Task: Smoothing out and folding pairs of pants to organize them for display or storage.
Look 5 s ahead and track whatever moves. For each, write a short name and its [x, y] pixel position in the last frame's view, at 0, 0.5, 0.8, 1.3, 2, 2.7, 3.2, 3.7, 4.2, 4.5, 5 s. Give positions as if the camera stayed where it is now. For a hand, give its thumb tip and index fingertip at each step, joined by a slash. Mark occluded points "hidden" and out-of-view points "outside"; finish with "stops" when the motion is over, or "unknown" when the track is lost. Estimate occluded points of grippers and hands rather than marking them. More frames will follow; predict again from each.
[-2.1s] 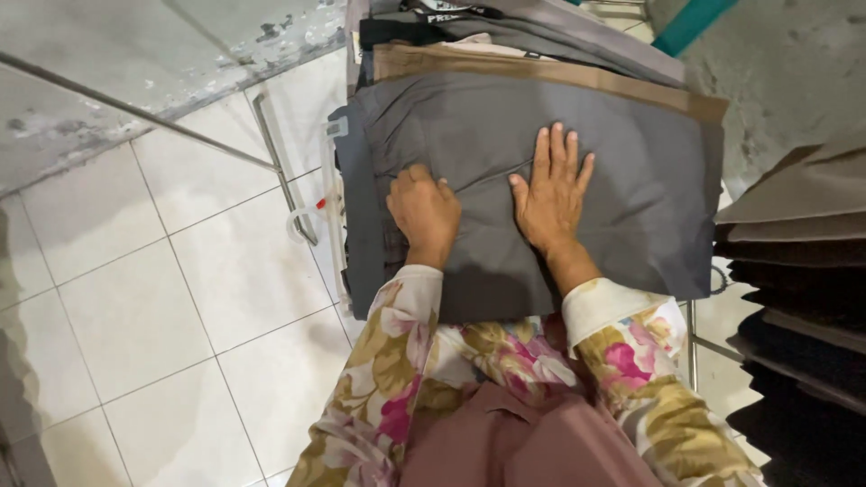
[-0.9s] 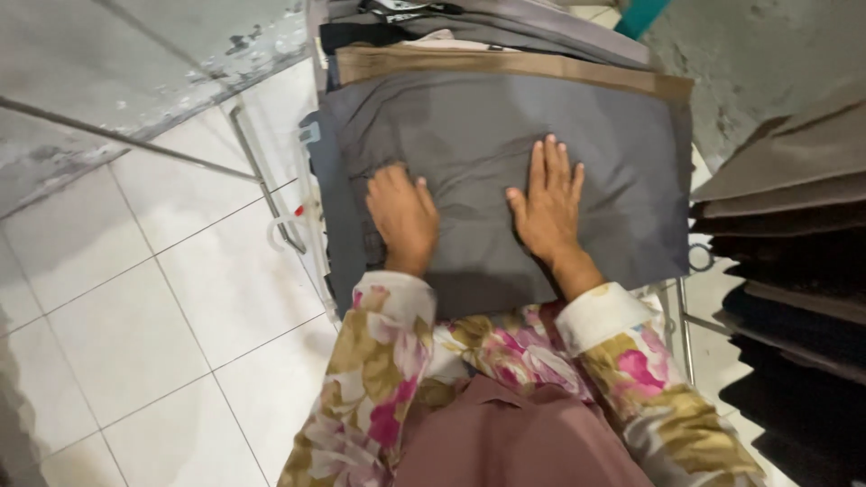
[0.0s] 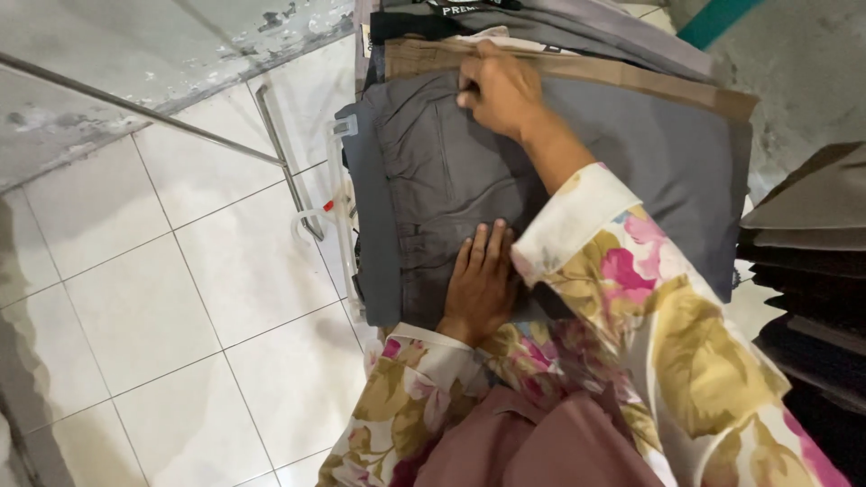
gray shorts on a clip hanger: [544, 196] [544, 197] [545, 194] [548, 193] [548, 193] [548, 193] [548, 193] [527, 200] [531, 207] [538, 204] [544, 209]
left hand: [518, 275]/[507, 230] [515, 276]/[506, 230] [518, 277]/[507, 234] [501, 163]/[486, 129] [495, 138]/[480, 96] [490, 119]/[474, 72] [493, 148]/[474, 103] [532, 318]/[536, 269] [502, 317]/[524, 293] [491, 326]/[513, 299] [463, 184]/[478, 157]
right hand: [467, 100]/[470, 88] [461, 83]/[462, 73] [454, 49]/[462, 50] [502, 132]/[515, 100] [614, 132]/[662, 107] [690, 142]/[732, 137] [626, 190]/[666, 155] [728, 285]/[704, 287] [728, 273]/[726, 282] [722, 276]/[739, 277] [521, 213]/[533, 167]

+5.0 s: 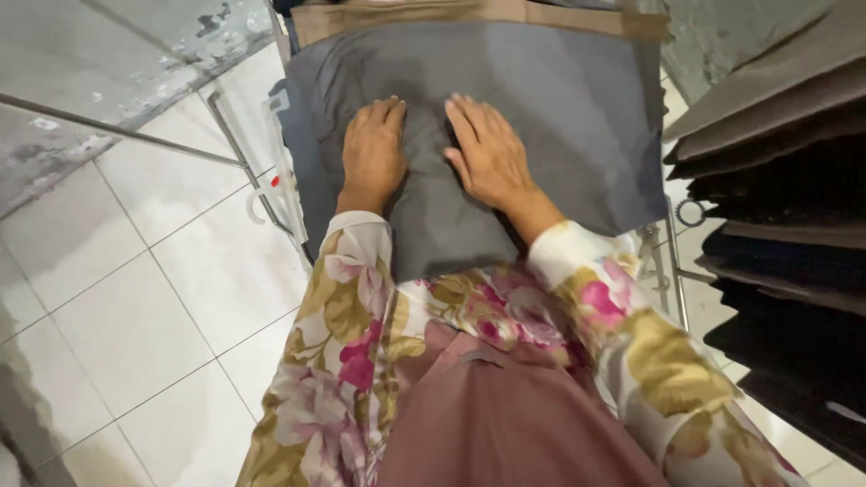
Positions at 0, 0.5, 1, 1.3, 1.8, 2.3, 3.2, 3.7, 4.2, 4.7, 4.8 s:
left hand: [394, 134]/[404, 105] [390, 137]/[403, 107] [437, 174]/[419, 133] [460, 208]/[415, 155] [406, 106]/[384, 62] [431, 87]/[417, 36] [454, 125]/[448, 79] [481, 211]/[476, 161] [434, 284]/[426, 273] [440, 166]/[418, 131] [440, 169]/[418, 125]
right hand: [444, 147]/[448, 100] [434, 236]/[408, 193] [450, 171]/[457, 122] [503, 87]/[511, 43] [487, 104]/[488, 54] [474, 109]/[486, 54] [481, 145]/[504, 95] [519, 186]/[544, 135] [560, 169]/[601, 131] [406, 100]/[392, 55] [391, 79]/[387, 27]

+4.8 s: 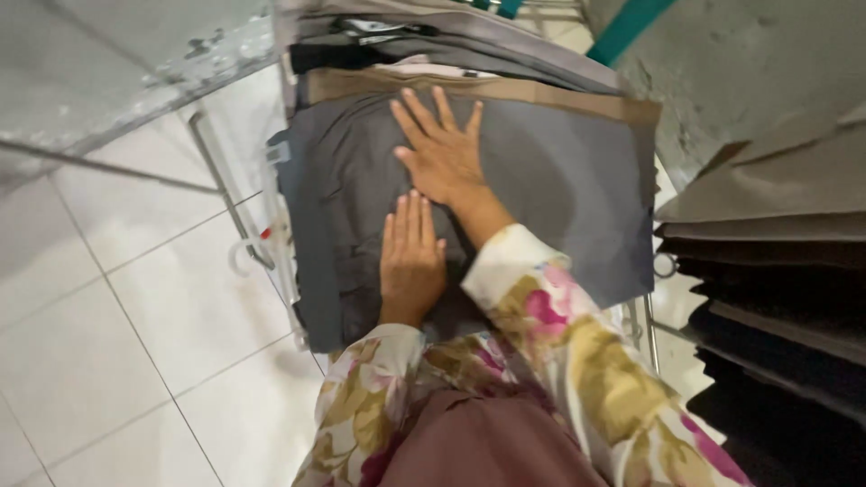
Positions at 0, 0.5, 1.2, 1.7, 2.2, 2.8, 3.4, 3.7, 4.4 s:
gray shorts on a clip hanger: [467, 216] [467, 216] [467, 216] [467, 216] [454, 212] [470, 220] [481, 207] [511, 236] [471, 219]
left hand: [442, 243]/[423, 201] [432, 169]/[413, 124] [370, 236]/[349, 202] [350, 311]/[332, 273] [279, 343]/[284, 339] [287, 381]/[273, 332] [207, 343]/[216, 292] outside [424, 165]/[412, 128]
right hand: [398, 152]/[396, 103] [483, 162]/[491, 118] [523, 205]/[554, 175] [486, 247]/[503, 205] [454, 285]/[467, 241] [507, 337]/[506, 293] [685, 264]/[681, 279] [858, 220]/outside [588, 175]/[606, 140]

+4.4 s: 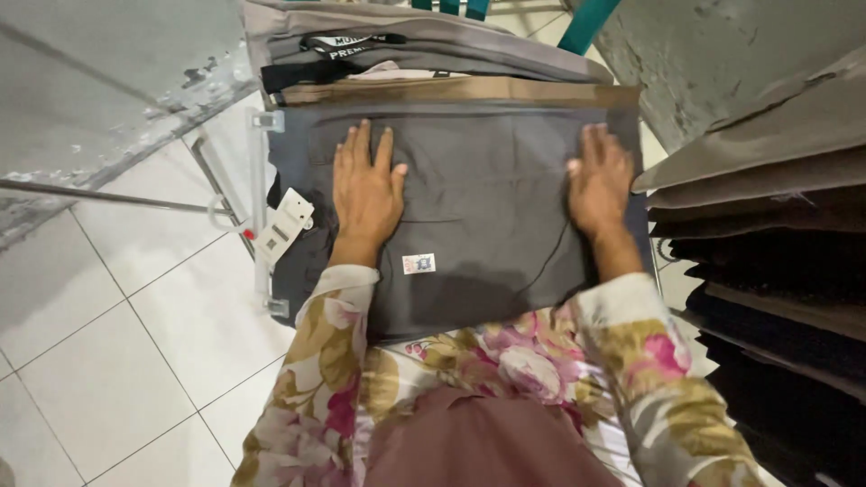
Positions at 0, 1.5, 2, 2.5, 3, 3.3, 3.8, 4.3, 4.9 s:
left hand: [403, 166]/[388, 131] [442, 229]/[440, 190] [443, 336]/[451, 295] [422, 349]/[434, 305] [436, 251]/[428, 211] [415, 249]/[405, 210] [426, 214]/[409, 170] [362, 262]/[350, 229] [246, 305]/[228, 311]
right hand: [571, 165]/[586, 129] [563, 215]/[590, 178] [660, 257]/[646, 264] [652, 264]/[654, 263] [551, 222]/[580, 189] [562, 223]/[601, 186] [454, 213]/[457, 167] [453, 214]/[463, 165] [492, 235]/[513, 201]

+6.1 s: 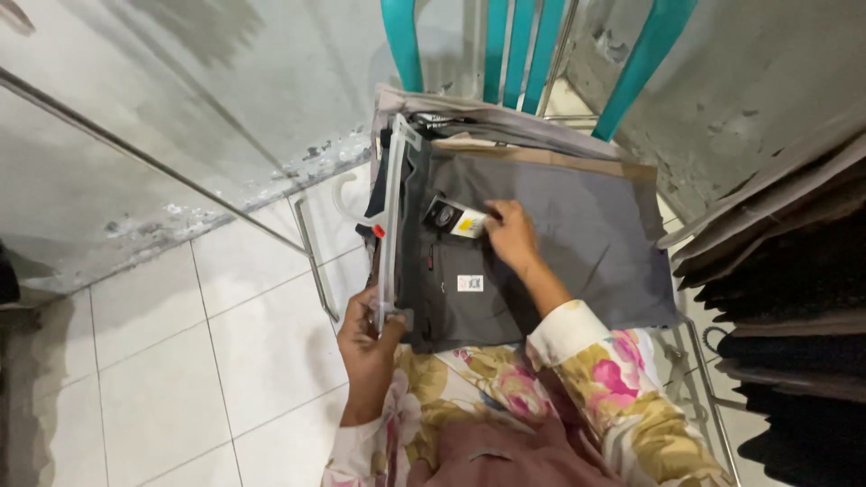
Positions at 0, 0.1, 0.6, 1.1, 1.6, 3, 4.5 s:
gray shorts on a clip hanger: [530, 250] [533, 247] [568, 258] [648, 244] [768, 102] [677, 160] [677, 160]
tan brown shorts: [548, 157] [548, 157] [548, 157] [548, 157] [548, 157] [548, 157] [527, 223]
left hand: [406, 320]/[386, 290] [406, 322]/[394, 289] [480, 334]/[466, 295] [491, 344]/[465, 299] [443, 362]/[431, 342] [450, 384]/[454, 362] [414, 213]/[387, 202]
right hand: [487, 222]/[485, 205] [494, 223]/[495, 204] [450, 272]/[476, 235] [728, 72]/[740, 25] outside [768, 192]/[771, 199] [554, 262]/[576, 228]

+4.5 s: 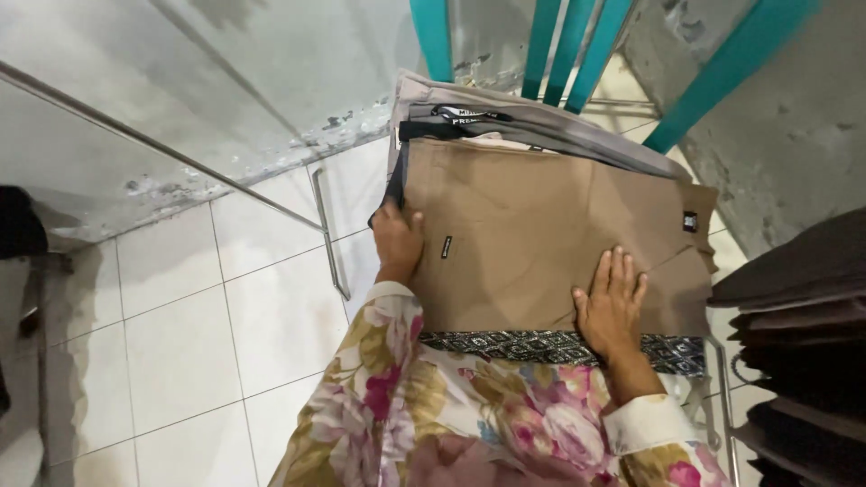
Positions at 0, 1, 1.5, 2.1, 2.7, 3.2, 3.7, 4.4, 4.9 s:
tan brown shorts: [548, 243] [541, 234] [536, 239] [536, 239] [515, 226] [516, 226] [525, 226] [517, 236] [506, 234]
left hand: [422, 217]/[393, 202] [410, 169]/[410, 168] [477, 197]/[473, 174] [459, 202]/[456, 172] [424, 297]/[413, 267] [437, 251]/[435, 232] [469, 224]/[462, 209] [428, 261]/[407, 251] [397, 285]/[355, 269]
right hand: [575, 291]/[606, 254] [561, 238]/[585, 205] [488, 225]/[497, 191] [620, 216]/[641, 195] [546, 179]/[542, 151] [524, 157]/[526, 163] [514, 153]/[524, 168] [493, 286]/[490, 290] [472, 261]/[487, 268]

